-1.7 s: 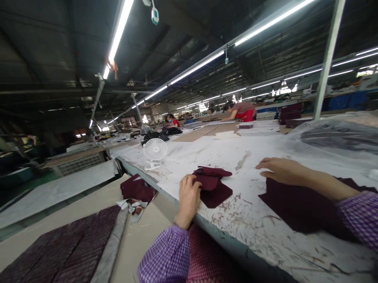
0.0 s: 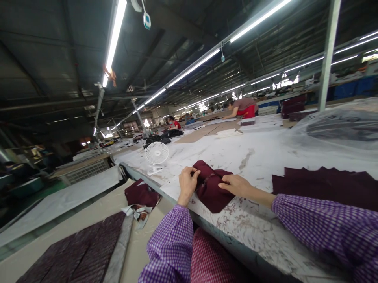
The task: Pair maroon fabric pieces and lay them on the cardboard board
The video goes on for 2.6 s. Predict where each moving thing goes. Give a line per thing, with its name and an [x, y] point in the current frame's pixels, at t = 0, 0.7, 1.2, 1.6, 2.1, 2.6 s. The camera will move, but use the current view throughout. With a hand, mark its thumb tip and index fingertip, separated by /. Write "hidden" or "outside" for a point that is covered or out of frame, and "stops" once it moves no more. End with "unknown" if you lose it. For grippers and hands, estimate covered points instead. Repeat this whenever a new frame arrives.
maroon fabric piece: [216, 193] [253, 215] [269, 200] [258, 218] [249, 214] [237, 209]
bunch of maroon fabric pieces: [202, 171] [202, 180] [202, 182] [194, 180] stops
left hand: [197, 171]/[196, 172] [188, 181]/[188, 174] [207, 200]/[212, 204] [203, 185]/[216, 194] [219, 190]/[230, 195] [243, 221]/[225, 201]
right hand: [221, 185]/[225, 187] [259, 208]/[264, 211] [275, 191]/[269, 196] [263, 211]/[258, 216] [243, 189]/[258, 197] [239, 189]/[247, 202]

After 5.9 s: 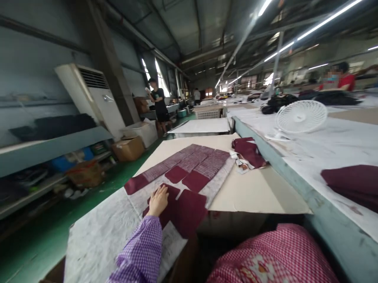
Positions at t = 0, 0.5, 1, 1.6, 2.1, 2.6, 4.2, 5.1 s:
maroon fabric piece: [164, 203] [172, 193] [172, 193] [172, 193] hidden hidden hidden hidden
left hand: [167, 191]/[169, 186] [207, 187]/[207, 186] outside outside unknown

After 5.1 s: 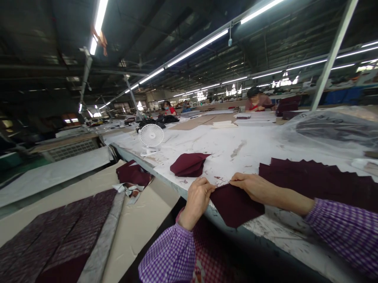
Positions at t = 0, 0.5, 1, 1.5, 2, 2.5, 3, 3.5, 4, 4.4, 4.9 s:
maroon fabric piece: [236, 204] [235, 205] [236, 206] [235, 205] [280, 181] [276, 186] hidden hidden hidden hidden hidden
bunch of maroon fabric pieces: [189, 164] [189, 164] [189, 164] [189, 164] [189, 164] [189, 164] [189, 164] [191, 171] [193, 168] [192, 162] [203, 151]
left hand: [213, 188]/[216, 191] [208, 186]/[211, 185] [207, 189]/[211, 194] [206, 189]/[210, 191] [203, 187]/[207, 188] [198, 174]/[195, 167] [192, 183]/[193, 185] [187, 174]/[184, 168] [185, 176]/[188, 173] [186, 178]/[184, 175] [187, 178]/[184, 172]

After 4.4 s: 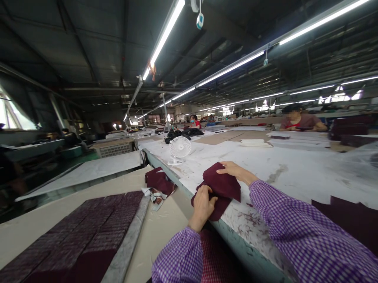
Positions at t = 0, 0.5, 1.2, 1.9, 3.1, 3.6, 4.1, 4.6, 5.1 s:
bunch of maroon fabric pieces: [222, 182] [237, 172] [246, 167] [267, 172] [252, 225] [257, 232] [252, 234] [252, 234] [260, 234]
maroon fabric stack with gray band: hidden [218, 199] [222, 195] [215, 183] [205, 177] [203, 177] [203, 176] [203, 180] [204, 180]
left hand: [215, 198]/[213, 193] [216, 198]/[212, 190] [209, 176]/[210, 175] [205, 170]/[203, 168] [205, 181]/[200, 170] [205, 180]/[197, 171] [205, 181]/[199, 173] [189, 183]/[188, 184] [231, 216]/[226, 213]
right hand: [216, 173]/[215, 168] [240, 166]/[237, 164] [244, 159]/[244, 157] [264, 163]/[264, 162] [269, 241]/[260, 243] [268, 229]/[261, 236] [211, 185]/[206, 184] [213, 182]/[207, 180] [252, 200]/[240, 200]

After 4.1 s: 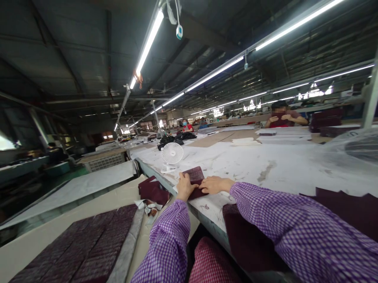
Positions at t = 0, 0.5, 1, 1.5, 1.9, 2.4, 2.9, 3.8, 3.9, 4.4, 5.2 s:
bunch of maroon fabric pieces: [245, 234] [245, 234] [255, 236] [258, 236] [242, 225] [239, 225] [243, 234] [234, 220] [234, 218] [235, 217] [233, 205]
left hand: [198, 186]/[191, 178] [180, 192]/[180, 192] [224, 221]/[219, 218] [222, 203]/[222, 207] [207, 208]/[206, 212] [206, 213]/[207, 216] [197, 214]/[198, 216] [206, 215]/[209, 214] [206, 216]/[208, 214] [239, 229]/[245, 234] [244, 219]/[239, 210]
right hand: [203, 190]/[199, 189] [206, 186]/[199, 185] [243, 200]/[232, 202] [239, 197]/[229, 196] [228, 194]/[224, 178] [229, 213]/[228, 216] [232, 215]/[234, 217] [249, 262]/[243, 242] [243, 243]/[247, 246] [241, 217]/[248, 224] [274, 173]/[279, 179]

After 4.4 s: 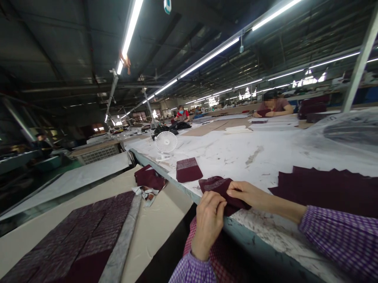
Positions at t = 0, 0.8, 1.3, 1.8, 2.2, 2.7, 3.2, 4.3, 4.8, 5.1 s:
bunch of maroon fabric pieces: [221, 193] [220, 183] [212, 181] stops
maroon fabric piece: hidden [262, 166] [260, 214] [260, 214] [268, 217] [262, 213] [264, 215] [266, 215] [262, 215] [259, 216]
left hand: [223, 202]/[229, 205] [229, 194]/[225, 188] [216, 194]/[224, 193] [207, 185]/[209, 184] [249, 203]/[246, 195] [244, 191]/[242, 187] [246, 193]/[251, 190] [249, 192]/[253, 193] [236, 197]/[242, 197] [230, 199]/[236, 200]
right hand: [227, 193]/[233, 198] [256, 154]/[261, 159] [230, 188]/[224, 193] [236, 180]/[228, 180] [260, 199]/[249, 193] [254, 194]/[253, 192] [257, 185]/[254, 188] [266, 188]/[250, 187] [264, 192]/[249, 195] [267, 196]/[246, 196]

